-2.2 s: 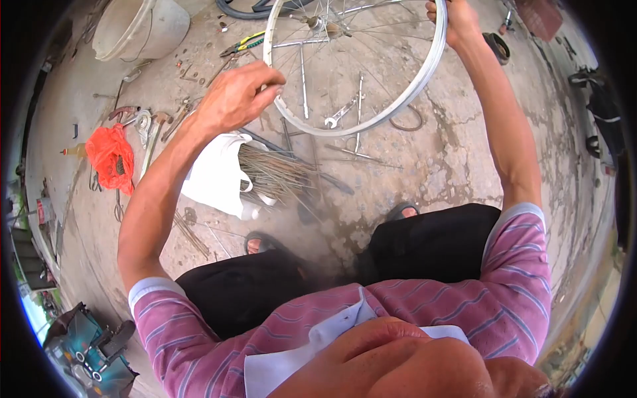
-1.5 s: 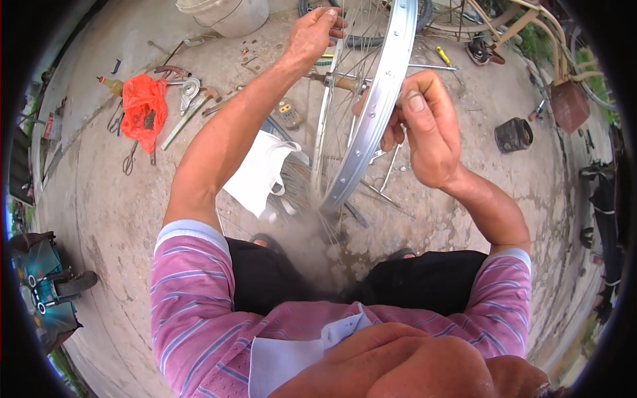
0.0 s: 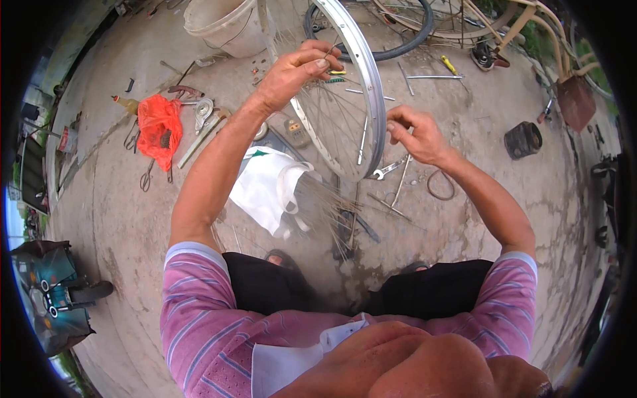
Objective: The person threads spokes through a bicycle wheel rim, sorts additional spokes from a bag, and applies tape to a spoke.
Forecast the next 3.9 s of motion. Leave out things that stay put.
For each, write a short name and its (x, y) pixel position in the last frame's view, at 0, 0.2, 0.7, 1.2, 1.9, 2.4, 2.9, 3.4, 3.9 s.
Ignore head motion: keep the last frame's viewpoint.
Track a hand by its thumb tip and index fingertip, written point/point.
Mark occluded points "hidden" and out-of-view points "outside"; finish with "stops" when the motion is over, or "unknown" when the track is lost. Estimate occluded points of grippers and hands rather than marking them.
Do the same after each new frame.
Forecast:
silver spoked bicycle wheel: (326, 78) (330, 82) (336, 85) (338, 87) (340, 85) (358, 110) (370, 106) (373, 108) (361, 95)
left hand: (323, 63)/(338, 68) (328, 69)/(341, 73) (348, 81)/(356, 81) (358, 87)/(361, 83) (360, 88)/(362, 84) (385, 92)/(389, 84) (404, 83)/(405, 88) (408, 87)/(392, 93) (399, 67)/(390, 78)
right hand: (389, 126)/(386, 122) (407, 79)/(400, 66) (400, 80)/(394, 69) (394, 78)/(389, 64) (397, 81)/(392, 70) (424, 87)/(421, 75) (439, 89)/(437, 78) (446, 98)/(445, 83) (443, 64)/(436, 51)

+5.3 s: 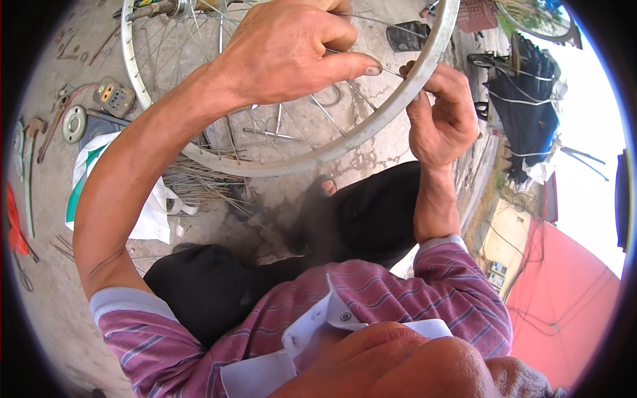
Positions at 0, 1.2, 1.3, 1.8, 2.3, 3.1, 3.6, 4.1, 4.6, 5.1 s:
silver spoked bicycle wheel: (284, 62) (294, 79) (293, 79) (296, 83) (297, 85) (297, 86) (295, 86) stops
left hand: (363, 65)/(326, 56) (365, 83)/(325, 71) (352, 88)/(332, 68) (358, 84)/(334, 66) (353, 86)/(323, 71) (352, 84)/(320, 71) (352, 86)/(322, 72) (417, 34)/(386, 55) (355, 85)/(321, 72) (352, 83)/(321, 69)
right hand: (403, 88)/(418, 77) (400, 106)/(413, 94) (407, 104)/(411, 87) (397, 105)/(410, 93) (397, 104)/(409, 94) (397, 103)/(409, 95) (397, 106)/(411, 97) (396, 106)/(410, 99) (396, 106)/(412, 92) (405, 99)/(413, 88)

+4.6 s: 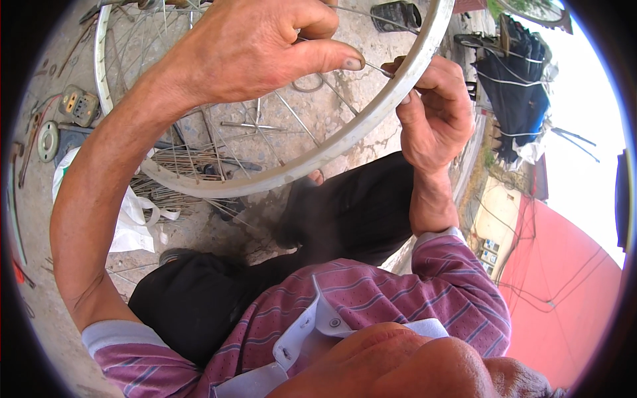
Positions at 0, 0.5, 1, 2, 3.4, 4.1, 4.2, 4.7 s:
silver spoked bicycle wheel: (267, 70) (267, 67) (266, 64) (263, 61) (250, 54) (256, 47) (259, 42) (276, 33)
left hand: (341, 66)/(298, 53) (337, 64)/(299, 50) (342, 61)/(305, 46) (343, 57)/(314, 43) (377, 47)/(384, 39) (366, 40)/(383, 36) (362, 34)/(383, 31) (343, 25)/(361, 16)
right hand: (390, 89)/(409, 73) (400, 81)/(409, 69) (393, 81)/(409, 65) (400, 75)/(414, 61) (384, 70)/(422, 42) (378, 65)/(426, 34) (376, 66)/(430, 32) (371, 56)/(438, 15)

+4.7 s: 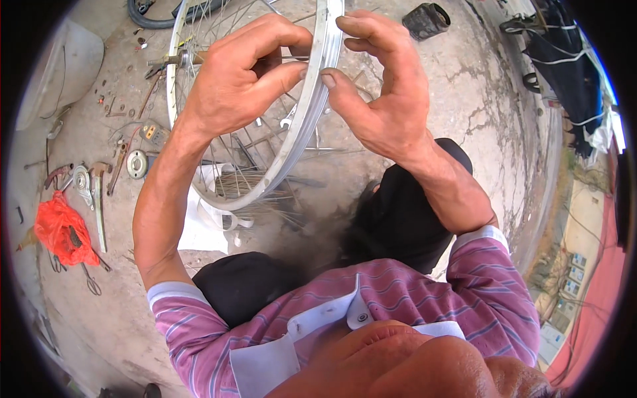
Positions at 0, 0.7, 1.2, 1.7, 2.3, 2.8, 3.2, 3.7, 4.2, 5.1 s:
silver spoked bicycle wheel: (254, 88) (245, 86) (245, 85) (243, 82) (242, 83) (241, 85) (239, 84) (238, 86) (237, 84) (229, 85)
left hand: (299, 64)/(308, 51) (283, 64)/(291, 51) (278, 64)/(287, 56) (278, 64)/(283, 54) (280, 64)/(289, 53) (279, 64)/(287, 54) (277, 65)/(289, 55) (276, 62)/(285, 52) stops
right hand: (333, 75)/(348, 22) (317, 76)/(333, 24) (314, 77)/(329, 25) (313, 77)/(329, 23) (315, 74)/(332, 17) (312, 77)/(333, 19) stops

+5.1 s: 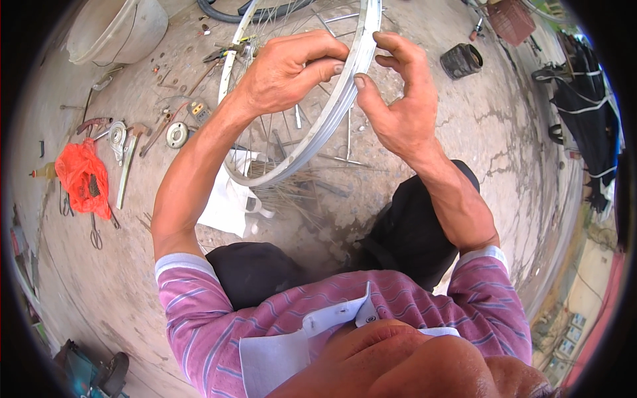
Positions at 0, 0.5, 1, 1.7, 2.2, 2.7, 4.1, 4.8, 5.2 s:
silver spoked bicycle wheel: (297, 70) (289, 74) (304, 75) (309, 51) (351, 61) (426, 45) (442, 121) (425, 135) (425, 135)
white tote bag of spokes: (228, 194) (228, 194) (228, 194) (228, 194) (228, 194) (228, 194) (228, 194) (228, 194) (215, 190)
left hand: (334, 65)/(340, 59) (274, 42)/(275, 35) (264, 69)/(258, 59) (230, 44)/(239, 54) (269, 38)/(266, 31) (230, 104)/(224, 100) (214, 143)/(211, 138) (250, 177)/(232, 171) (254, 234)/(242, 239)
right hand: (359, 81)/(380, 38) (368, 66)/(392, 25) (383, 34)/(387, 29) (398, 49)/(406, 5) outside outside (470, 174)/(463, 181) (460, 162)/(459, 165) (278, 163)/(279, 142)

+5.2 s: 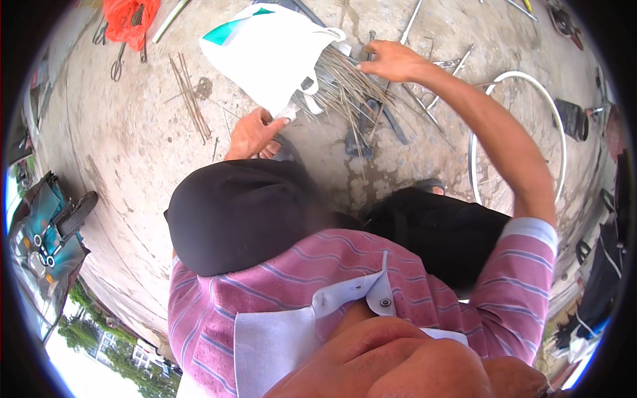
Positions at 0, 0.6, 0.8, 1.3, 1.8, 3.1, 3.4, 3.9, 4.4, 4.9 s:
white tote bag of spokes: (271, 58) (279, 48) (259, 29) (236, 17) (243, 39) (241, 55) (260, 34) (258, 34) (266, 34) (269, 26)
left hand: (288, 123)/(272, 122) (280, 95)/(286, 102) (209, 56)/(224, 69) (169, 44)/(175, 53) (183, 71)/(194, 79) (155, 69)/(172, 69) (183, 40)/(195, 48) outside outside (132, 54)/(136, 53)
right hand: (359, 66)/(370, 48) (333, 48)/(342, 61) (312, 11)/(319, 26) outside/(309, 6) (321, 38)/(340, 49) (306, 11)/outside outside outside outside outside

